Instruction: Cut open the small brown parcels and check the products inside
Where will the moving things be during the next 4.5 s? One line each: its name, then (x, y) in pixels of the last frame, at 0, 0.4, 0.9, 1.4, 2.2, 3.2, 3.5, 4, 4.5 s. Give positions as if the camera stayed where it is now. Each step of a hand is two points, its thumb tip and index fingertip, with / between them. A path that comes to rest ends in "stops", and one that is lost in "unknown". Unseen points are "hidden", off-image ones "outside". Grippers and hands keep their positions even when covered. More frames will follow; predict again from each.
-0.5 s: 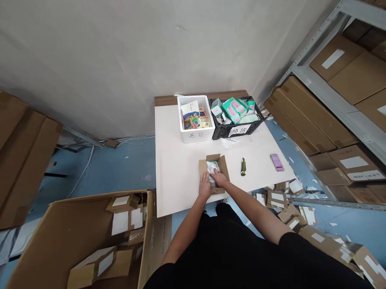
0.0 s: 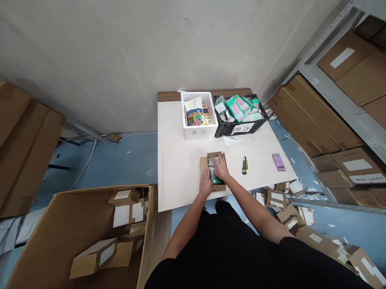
open small brown cardboard box: (214, 172) (218, 173) (213, 169) (214, 170) (197, 165) (189, 166) stops
green and white product box: (215, 177) (216, 172) (215, 170) (212, 164) (226, 156) (226, 164) (223, 162) (225, 163) (222, 166)
white packing wrap: (213, 164) (214, 162) (214, 162) (214, 162) (197, 162) (190, 163) stops
left hand: (216, 189)/(213, 187) (218, 189)/(215, 186) (216, 188)/(213, 186) (215, 188)/(212, 188) (198, 183)/(196, 181) (225, 169)/(226, 158) (222, 156)/(218, 149) (223, 161)/(225, 157) (222, 171)/(223, 158)
right hand: (215, 170)/(213, 159) (217, 183)/(213, 167) (219, 170)/(222, 158) (209, 167)/(211, 160) (227, 163)/(226, 153) (225, 170)/(226, 160) (225, 168)/(225, 159) (230, 162)/(228, 156) (223, 169)/(224, 164)

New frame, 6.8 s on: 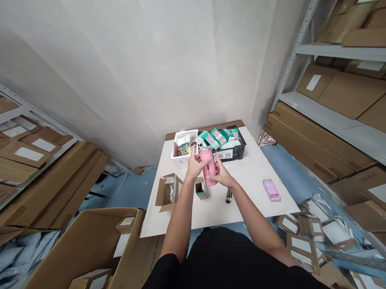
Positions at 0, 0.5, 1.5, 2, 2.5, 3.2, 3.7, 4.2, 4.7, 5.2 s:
pink tumbler: (209, 166) (208, 163) (199, 172) (195, 176) (196, 178) (202, 186) hidden hidden hidden hidden
left hand: (210, 160)/(193, 144) (210, 158)/(193, 142) (200, 169)/(195, 157) (196, 173)/(191, 164) (197, 177)/(190, 168) (203, 191)/(200, 179) (200, 187)/(199, 183) (201, 194)/(200, 189) (201, 191)/(201, 188) (201, 190)/(201, 186)
right hand: (207, 177)/(216, 152) (206, 174)/(218, 150) (197, 182)/(207, 163) (205, 184)/(208, 176) (205, 186)/(206, 188) (207, 185)/(208, 188) (203, 192)/(202, 189) (206, 191)/(206, 187) stops

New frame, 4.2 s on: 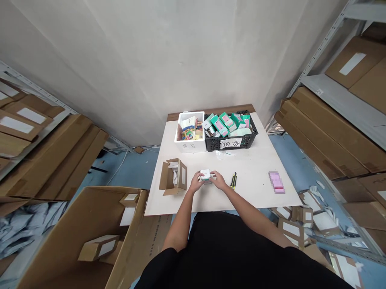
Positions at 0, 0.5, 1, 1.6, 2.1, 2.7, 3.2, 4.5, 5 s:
green and white product box: (206, 176) (206, 176) (206, 175) (206, 176) (210, 168) (236, 125) (236, 115) (229, 120) (229, 120)
left hand: (204, 181)/(204, 177) (204, 178)/(205, 176) (204, 177)/(204, 173) (205, 178)/(206, 178) (209, 172)/(205, 166) (234, 128)/(229, 124) (231, 122)/(228, 109) (175, 177)/(172, 165) (170, 191)/(173, 183)
right hand: (210, 179)/(210, 174) (210, 178)/(209, 176) (210, 177)/(208, 174) (210, 178)/(209, 174) (212, 170)/(212, 164) (238, 125)/(240, 124) unknown

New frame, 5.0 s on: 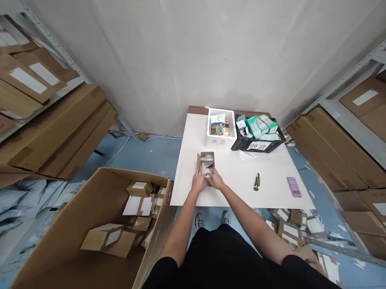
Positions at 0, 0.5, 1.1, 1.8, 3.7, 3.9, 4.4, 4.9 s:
open small brown cardboard box: (206, 167) (214, 168) (302, 176) outside hidden hidden hidden hidden
white packing wrap: (207, 166) (214, 167) (298, 174) hidden hidden hidden hidden hidden
left hand: (205, 181)/(207, 174) (208, 181)/(210, 179) (290, 192)/(294, 191) (383, 256)/outside unknown
right hand: (208, 177)/(206, 172) (221, 181)/(218, 180) (303, 202)/(299, 196) outside (134, 194)/(121, 185) (121, 189)/(109, 179) (75, 222)/(55, 218) (79, 238)/(64, 237)

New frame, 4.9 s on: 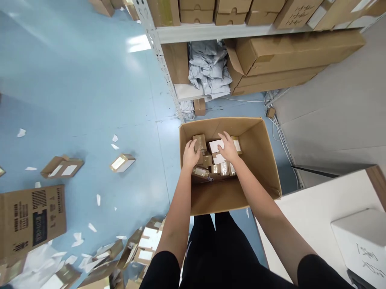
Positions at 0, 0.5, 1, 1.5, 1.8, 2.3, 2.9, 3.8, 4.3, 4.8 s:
small taped brown parcel: (200, 144) (200, 143) (202, 146) (221, 146) (264, 170) outside outside (324, 286) (321, 282) (322, 286)
left hand: (199, 150)/(197, 140) (201, 152)/(194, 145) (201, 154)/(196, 144) (214, 152)/(219, 146) (259, 170)/(268, 164) outside outside/(336, 277) unknown
right hand: (219, 146)/(218, 134) (208, 152)/(208, 143) (206, 151)/(205, 141) (231, 151)/(227, 148) (282, 177)/(277, 170) outside outside outside outside outside

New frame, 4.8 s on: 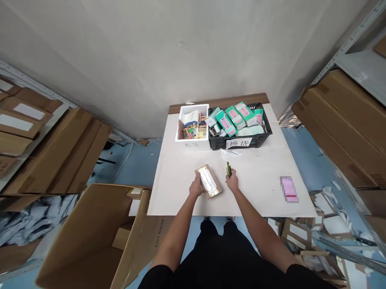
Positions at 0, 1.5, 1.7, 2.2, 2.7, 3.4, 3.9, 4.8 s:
yellow and black utility knife: (229, 171) (235, 196) (229, 184) (231, 183) (227, 185) (226, 185) (229, 191) (226, 186)
left hand: (208, 192)/(200, 172) (210, 191)/(206, 172) (209, 190)/(204, 175) (210, 182)/(211, 172) (210, 184)/(211, 173) (209, 184)/(211, 173) (206, 178)/(208, 169) (202, 193)/(210, 177)
right hand: (227, 176)/(229, 169) (227, 197)/(236, 192) (219, 185)/(231, 180) (229, 176)/(231, 181) (223, 179)/(225, 186) (220, 178)/(224, 186) (226, 186)/(226, 192) (217, 188)/(225, 186)

